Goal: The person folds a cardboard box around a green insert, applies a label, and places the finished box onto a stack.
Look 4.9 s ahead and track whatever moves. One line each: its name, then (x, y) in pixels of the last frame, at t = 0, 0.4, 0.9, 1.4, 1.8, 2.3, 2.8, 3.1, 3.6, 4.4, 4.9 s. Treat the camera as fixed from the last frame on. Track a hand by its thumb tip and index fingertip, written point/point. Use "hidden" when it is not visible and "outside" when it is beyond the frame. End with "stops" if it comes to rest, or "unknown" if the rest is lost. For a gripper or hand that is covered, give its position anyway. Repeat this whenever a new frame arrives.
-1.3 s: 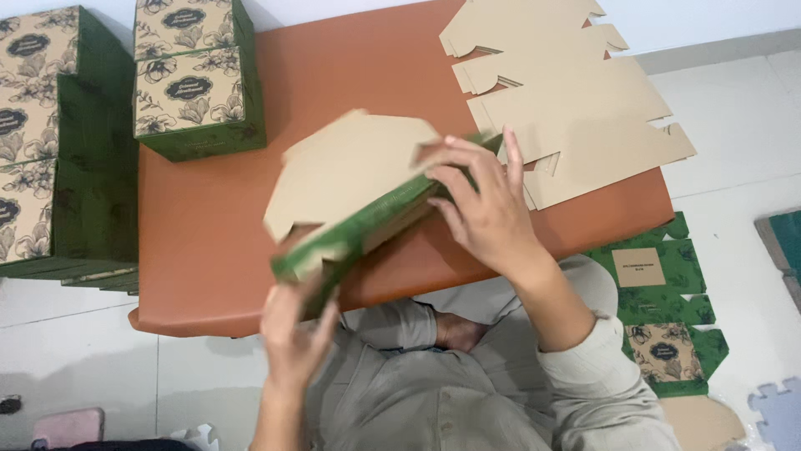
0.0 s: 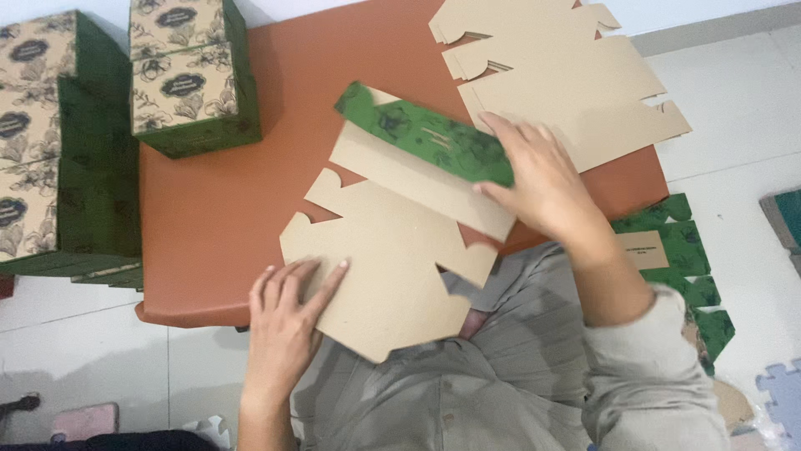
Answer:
green and tan cardboard box blank: (400, 225) (372, 183) (368, 170) (380, 165) (379, 166) (377, 162) (377, 164) (378, 163) (380, 176) (386, 169) (381, 169)
left hand: (316, 309)/(343, 263) (372, 282)/(383, 252) (378, 287)/(372, 272) (376, 272)/(372, 270) (376, 268)/(368, 264) (377, 264)/(363, 262) (367, 267)/(362, 265) (360, 269)/(357, 251) (383, 291)/(371, 248) (336, 243)/(334, 229) (350, 234)/(356, 212)
right hand: (478, 190)/(480, 113) (429, 232)/(413, 186) (433, 264)/(428, 261) (427, 254)/(420, 252) (423, 248)/(422, 238) (421, 247)/(421, 243) (434, 255)/(428, 237) (455, 247)/(438, 239) (422, 278)/(414, 234) (426, 154)/(405, 147) (404, 149)/(404, 141)

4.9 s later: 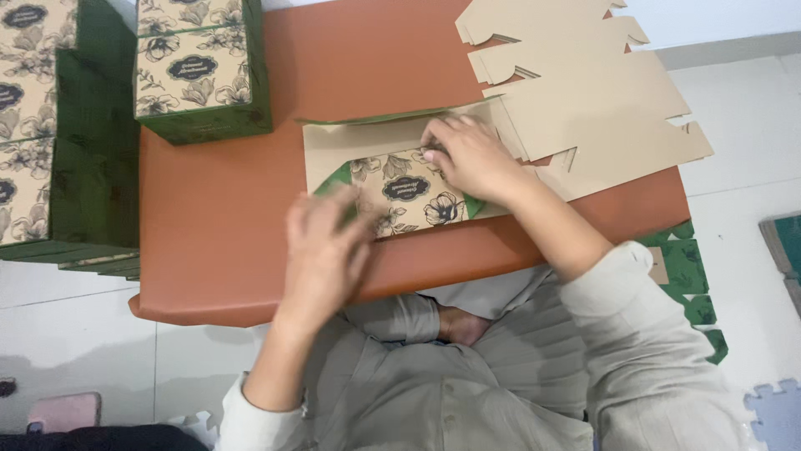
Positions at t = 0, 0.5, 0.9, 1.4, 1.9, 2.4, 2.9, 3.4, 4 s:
green and tan cardboard box blank: (400, 173) (407, 178) (403, 179) (404, 179) (411, 206) (391, 215) (398, 200) stops
left hand: (366, 239)/(374, 217) (402, 270)/(395, 227) (393, 280)/(376, 231) (334, 262)/(274, 232) (363, 302)/(394, 284) (422, 334)/(429, 321) (480, 267)/(489, 258) (446, 249)/(446, 240) (437, 235)/(425, 208)
right hand: (424, 153)/(425, 144) (400, 222)/(392, 185) (480, 206)/(476, 167) (501, 222)/(493, 218) (490, 293)/(490, 258) (561, 228)/(525, 223) (519, 261)/(492, 242) (500, 248)/(488, 237) (478, 206)/(501, 180)

